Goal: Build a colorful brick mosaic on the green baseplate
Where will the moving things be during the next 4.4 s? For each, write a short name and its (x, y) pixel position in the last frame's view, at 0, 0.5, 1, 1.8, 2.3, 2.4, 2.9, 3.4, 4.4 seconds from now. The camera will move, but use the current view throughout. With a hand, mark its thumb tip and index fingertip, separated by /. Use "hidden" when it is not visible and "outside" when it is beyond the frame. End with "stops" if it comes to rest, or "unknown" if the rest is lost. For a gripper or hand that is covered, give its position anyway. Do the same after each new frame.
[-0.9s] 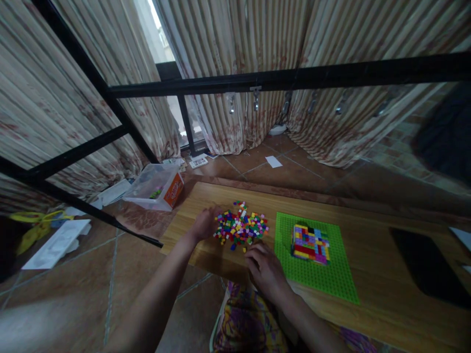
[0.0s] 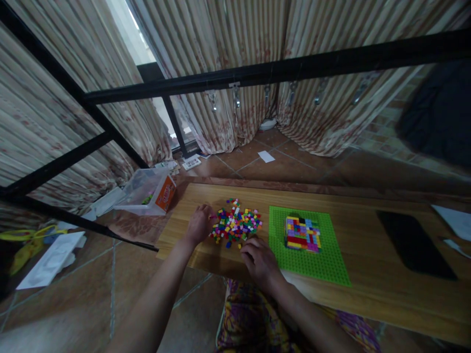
small purple brick: hidden (238, 240) (247, 249) (242, 249) (240, 249) hidden hidden hidden hidden
left hand: (214, 219)/(215, 218) (243, 243)/(238, 241) (254, 250)/(250, 252) (247, 251)/(244, 253) (240, 252)/(240, 254) (235, 251)/(234, 250) (230, 246)/(230, 243) (228, 249)/(230, 248) (243, 265)/(245, 268)
right hand: (243, 251)/(239, 256) (245, 241)/(243, 242) (254, 242)/(251, 251) (245, 247)/(243, 253) (243, 248)/(243, 254) (244, 246)/(243, 251) (244, 220)/(242, 220) (221, 214)/(219, 214) (242, 263)/(245, 264)

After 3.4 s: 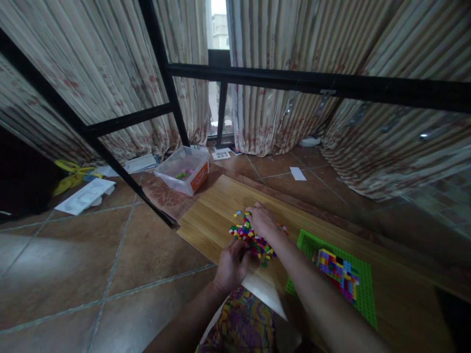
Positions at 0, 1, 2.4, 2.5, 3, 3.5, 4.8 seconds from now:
left hand: (248, 252)/(251, 253) (267, 277)/(265, 281) (244, 248)/(246, 241) (244, 248)/(247, 241) (245, 248)/(248, 242) (255, 260)/(255, 251) (258, 261)/(257, 262)
right hand: (248, 215)/(244, 214) (267, 275)/(266, 277) (265, 210)/(264, 209) (266, 211)/(262, 212) (266, 216)/(261, 214) (288, 232)/(281, 228) (270, 244)/(265, 240)

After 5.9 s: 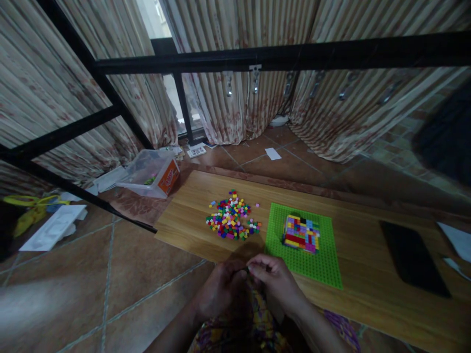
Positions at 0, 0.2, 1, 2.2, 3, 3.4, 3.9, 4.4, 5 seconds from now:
small yellow brick: hidden hidden hidden hidden hidden hidden (233, 246) (286, 241) (268, 256)
left hand: (250, 273)/(257, 284) (244, 263)/(247, 275) (240, 219)/(241, 220) (223, 197)/(225, 188) (197, 200)/(198, 195) (200, 201)/(202, 198) (201, 201)/(201, 198) (200, 199)/(200, 198) (275, 263)/(271, 261)
right hand: (247, 267)/(246, 272) (250, 253)/(247, 256) (258, 215)/(254, 207) (229, 193)/(223, 191) (243, 202)/(239, 200) (239, 204)/(236, 206) (233, 245)/(231, 244) (289, 249)/(286, 235) (272, 265)/(272, 260)

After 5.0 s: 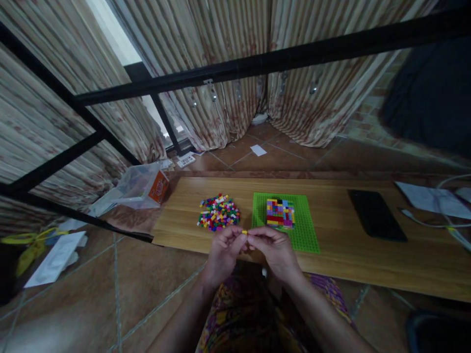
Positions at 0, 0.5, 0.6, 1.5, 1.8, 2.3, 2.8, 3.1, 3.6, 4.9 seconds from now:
small yellow brick: (244, 232) (218, 251) (217, 248) (254, 244) (281, 221) (280, 214) (277, 211) (277, 212) (277, 213) hidden
left hand: (250, 236)/(249, 237) (223, 252)/(224, 258) (220, 248)/(223, 255) (223, 233)/(224, 230) (244, 234)/(244, 229) (260, 233)/(262, 224) (266, 227)/(268, 214) (266, 227)/(269, 213) (264, 228)/(266, 215) (270, 227)/(275, 213)
right hand: (246, 238)/(248, 235) (230, 220)/(228, 221) (228, 216)/(227, 216) (256, 248)/(254, 244) (282, 226)/(278, 219) (281, 217)/(278, 210) (277, 214)/(276, 204) (283, 218)/(281, 213) (278, 215)/(278, 212) (279, 214)/(276, 214)

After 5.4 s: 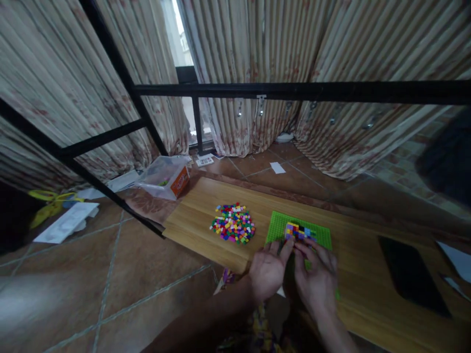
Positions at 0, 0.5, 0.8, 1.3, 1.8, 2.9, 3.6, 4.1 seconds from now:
left hand: (280, 262)/(290, 242) (220, 271)/(228, 264) (216, 264)/(223, 258) (220, 260)/(226, 255) (222, 257)/(226, 253) (222, 254)/(225, 248) (222, 252)/(225, 247) (220, 235)/(220, 230)
right hand: (298, 252)/(293, 245) (235, 243)/(232, 242) (233, 229)/(229, 227) (229, 226)/(227, 227) (299, 246)/(297, 243) (308, 237)/(313, 232) (299, 233)/(307, 227) (313, 252)/(320, 245)

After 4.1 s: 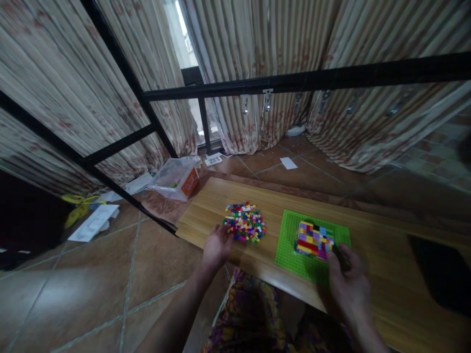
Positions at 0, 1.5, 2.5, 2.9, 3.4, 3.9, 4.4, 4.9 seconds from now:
small red brick: hidden (311, 277) (312, 236) hidden hidden hidden hidden hidden
left hand: (231, 234)/(231, 229) (314, 279)/(309, 276) (302, 248)/(308, 238) (299, 252)/(314, 235) (305, 258)/(311, 235) (303, 260)/(310, 238) (253, 231)/(256, 221) (234, 206)/(235, 207)
right hand: (330, 252)/(337, 244) (317, 277)/(307, 280) (318, 237)/(313, 237) (326, 238)/(326, 232) (322, 234)/(325, 230) (319, 237)/(325, 232) (321, 239)/(325, 232) (324, 240)/(325, 232)

